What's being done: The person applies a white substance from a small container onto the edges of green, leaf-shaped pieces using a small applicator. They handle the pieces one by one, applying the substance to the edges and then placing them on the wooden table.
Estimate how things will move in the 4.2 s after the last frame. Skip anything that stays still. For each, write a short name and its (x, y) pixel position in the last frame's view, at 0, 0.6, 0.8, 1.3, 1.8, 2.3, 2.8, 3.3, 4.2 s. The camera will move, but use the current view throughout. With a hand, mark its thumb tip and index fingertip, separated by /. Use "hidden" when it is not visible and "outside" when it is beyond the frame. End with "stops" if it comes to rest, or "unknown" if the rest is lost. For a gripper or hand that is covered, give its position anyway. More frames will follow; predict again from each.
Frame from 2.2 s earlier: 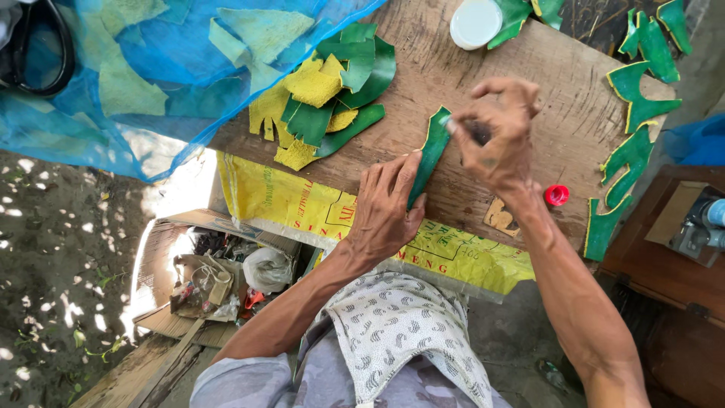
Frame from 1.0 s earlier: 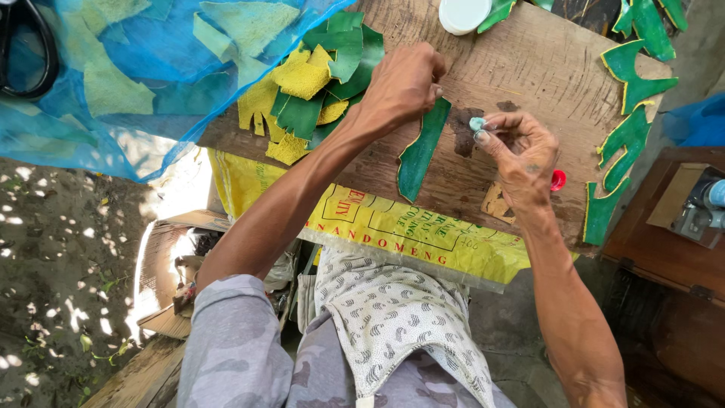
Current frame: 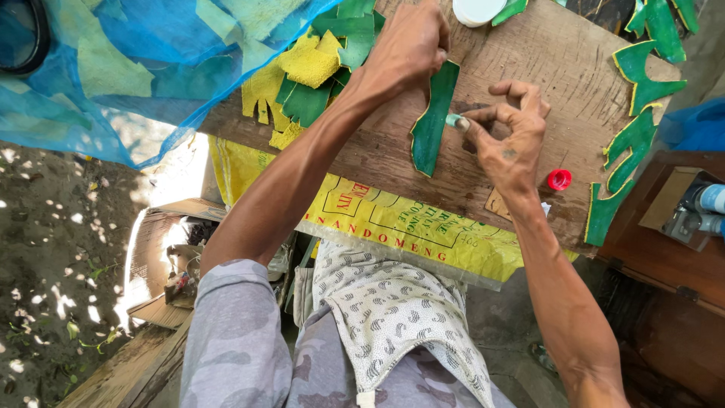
small pale blue applicator: (453, 119) (444, 106) (433, 161) (437, 143) (425, 138) (452, 99) (549, 163) (662, 131) (642, 137)
elongated notched green piece: (433, 119) (433, 120) (434, 118) (433, 118) (431, 121) (430, 122) (492, 122) outside outside
left hand: (430, 58)/(438, 57) (433, 57)/(437, 48) (432, 56)/(439, 50) (433, 59)/(438, 52) (434, 62)/(438, 54) (428, 59)/(438, 55) (459, 54)/(456, 61) outside outside
right hand: (452, 128)/(465, 117) (443, 110)/(460, 106) (436, 160)/(452, 153) (440, 152)/(450, 145) (426, 149)/(435, 140) (453, 104)/(467, 95) (554, 170)/(564, 161) (661, 142)/(675, 140) (642, 141)/(652, 141)

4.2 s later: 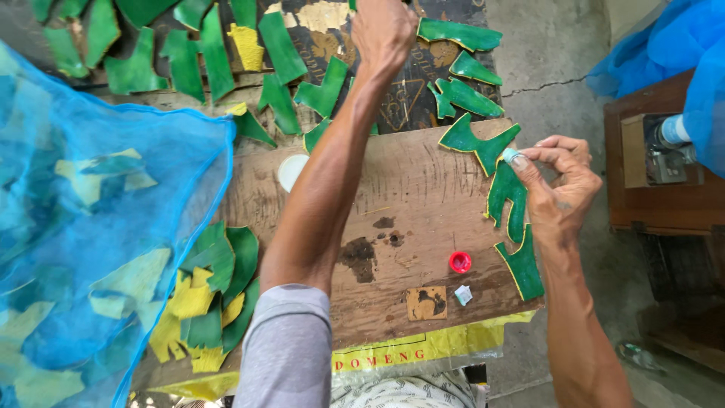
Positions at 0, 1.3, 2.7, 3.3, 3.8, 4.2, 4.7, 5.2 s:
small pale blue applicator: (510, 155) (508, 122) (478, 93) (440, 51) (427, 64) (394, 118) (315, 154) (312, 146)
left hand: (398, 6)/(394, 22) outside outside outside outside (168, 178)/(177, 188) (265, 287)/(245, 289) (246, 299)/(228, 294)
right hand: (512, 160)/(520, 152) (511, 126)/(520, 121) (488, 97)/(494, 88) (453, 60)/(458, 49) (439, 73)/(443, 60) (410, 127)/(414, 122) (317, 147)/(322, 148) (316, 147)/(318, 140)

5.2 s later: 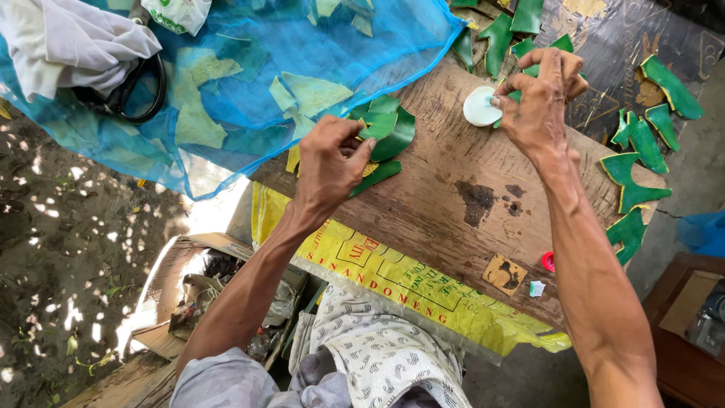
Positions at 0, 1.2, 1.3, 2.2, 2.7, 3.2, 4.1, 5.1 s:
small pale blue applicator: (489, 100) (498, 94) (498, 96) (498, 100) (501, 100) (506, 134) (479, 193) (540, 173)
short green strip with yellow back: hidden (444, 242) (451, 239) (448, 235) (448, 235) (451, 227) (457, 239) (490, 255)
long zigzag green piece: (376, 122) (408, 240) (415, 233) (324, 119) (335, 123) stops
left hand: (371, 142)/(363, 125) (363, 233)/(376, 212) (369, 230)/(384, 215) (260, 103)/(273, 97) (288, 116)/(290, 97) (440, 242)/(429, 226) (444, 249)/(452, 239) (482, 252)/(522, 223)
right hand: (490, 103)/(501, 99) (502, 98)/(513, 100) (499, 102)/(512, 101) (499, 107)/(509, 106) (503, 98)/(512, 103) (510, 137)/(515, 137) (485, 199)/(483, 192) (542, 185)/(535, 179)

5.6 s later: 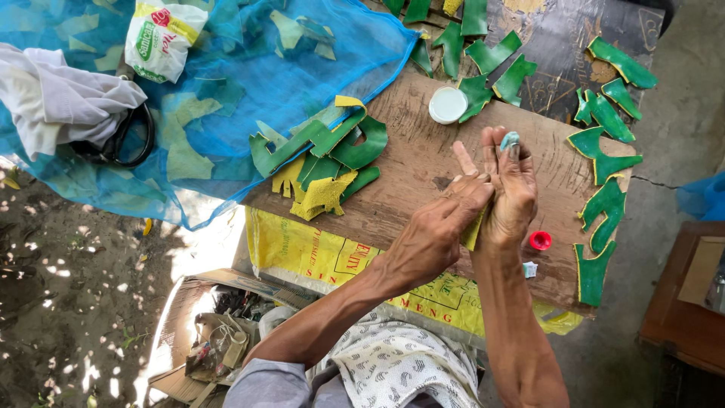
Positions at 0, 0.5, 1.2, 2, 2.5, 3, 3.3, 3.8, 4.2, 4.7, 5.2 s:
small pale blue applicator: (510, 139) (521, 140) (524, 149) (450, 168) (440, 156) (441, 151) (429, 198) (425, 208) (431, 193) (435, 157) (425, 156)
short green strip with yellow back: (475, 227) (478, 224) (436, 161) (425, 181) (429, 185) stops
left hand: (458, 223)/(488, 185) (460, 224)/(493, 184) (417, 200)/(436, 181) (411, 205)/(425, 179) (412, 206)/(413, 150) (414, 208)/(408, 147) (416, 210)/(410, 150) (408, 212)/(420, 174) (406, 211)/(418, 169) (406, 213)/(416, 187) (404, 213)/(415, 195)
right hand: (511, 153)/(512, 142) (525, 154)/(526, 143) (528, 156)/(533, 150) (451, 173)/(456, 167) (438, 161)/(450, 159) (441, 155)/(451, 154) (436, 201)/(440, 196) (434, 210)/(437, 206) (434, 195)/(440, 193) (437, 160)/(447, 161) (426, 160)/(438, 160)

